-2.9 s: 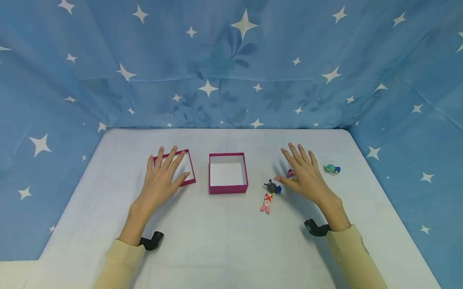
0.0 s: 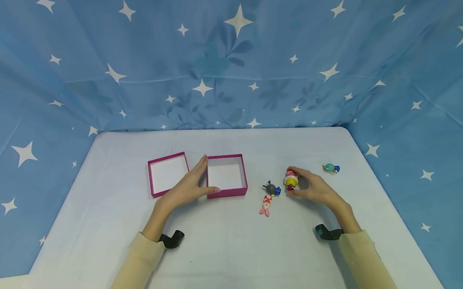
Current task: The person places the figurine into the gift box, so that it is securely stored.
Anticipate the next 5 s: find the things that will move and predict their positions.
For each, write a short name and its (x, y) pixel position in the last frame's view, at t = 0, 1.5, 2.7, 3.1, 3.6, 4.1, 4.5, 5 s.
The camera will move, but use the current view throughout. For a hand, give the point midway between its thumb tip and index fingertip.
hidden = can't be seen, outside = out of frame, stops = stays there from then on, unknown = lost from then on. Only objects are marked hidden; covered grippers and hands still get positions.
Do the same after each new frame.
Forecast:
pink and yellow figurine: (291, 180) (283, 172) (263, 163) (257, 162) (249, 162) (237, 164) (231, 167) (220, 174)
right hand: (294, 181) (285, 173) (265, 162) (259, 162) (251, 162) (240, 164) (233, 167) (223, 175)

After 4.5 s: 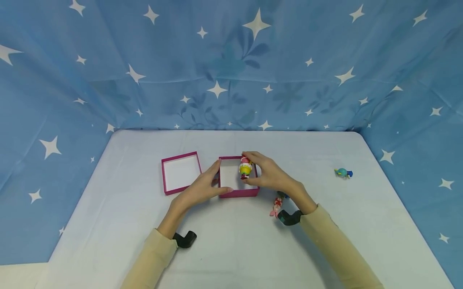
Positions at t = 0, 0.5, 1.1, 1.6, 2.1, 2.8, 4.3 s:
pink and yellow figurine: (245, 168) (235, 174) (228, 177) (226, 178) (226, 179) (231, 178) (227, 178)
right hand: (245, 167) (235, 175) (228, 177) (226, 179) (227, 179) (228, 180) (233, 175)

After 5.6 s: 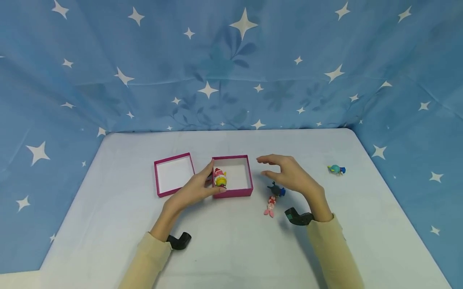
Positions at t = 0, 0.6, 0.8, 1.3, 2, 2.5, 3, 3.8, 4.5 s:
gray and blue figurine: (277, 190) (277, 190) (277, 190) (277, 190) (277, 190) (277, 192) (275, 189) (275, 189) (273, 180)
right hand: (263, 168) (277, 180) (278, 183) (276, 188) (281, 196) (280, 194) (278, 192) (279, 190) (277, 182)

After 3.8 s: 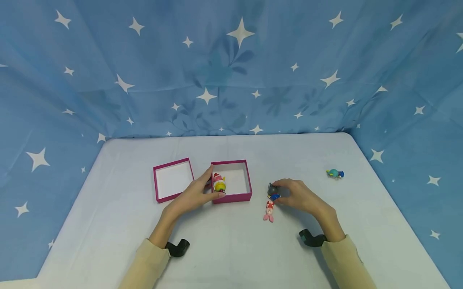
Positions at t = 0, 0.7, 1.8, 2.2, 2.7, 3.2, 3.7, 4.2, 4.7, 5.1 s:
gray and blue figurine: (273, 193) (271, 184) (257, 171) (248, 169) (235, 171) (230, 178) (228, 180) stops
right hand: (278, 194) (276, 186) (261, 174) (253, 172) (239, 174) (232, 178) (235, 182) (237, 187) stops

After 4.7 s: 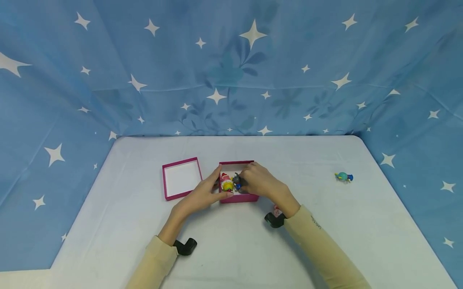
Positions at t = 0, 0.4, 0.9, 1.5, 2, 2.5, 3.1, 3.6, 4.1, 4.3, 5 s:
right hand: (244, 188) (244, 188) (245, 188) (244, 188) (246, 183) (258, 173) (280, 164) (305, 159) (327, 159) (336, 160) (343, 169)

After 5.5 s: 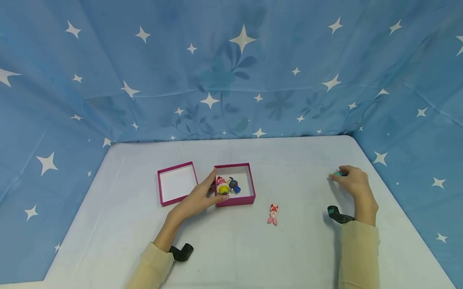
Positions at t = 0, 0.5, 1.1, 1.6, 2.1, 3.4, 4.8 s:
teal and blue figurine: (338, 174) (339, 175) (337, 174) (327, 170) (317, 168) (293, 166) (269, 166)
right hand: (341, 173) (347, 177) (343, 176) (331, 171) (322, 167) (297, 166) (273, 166)

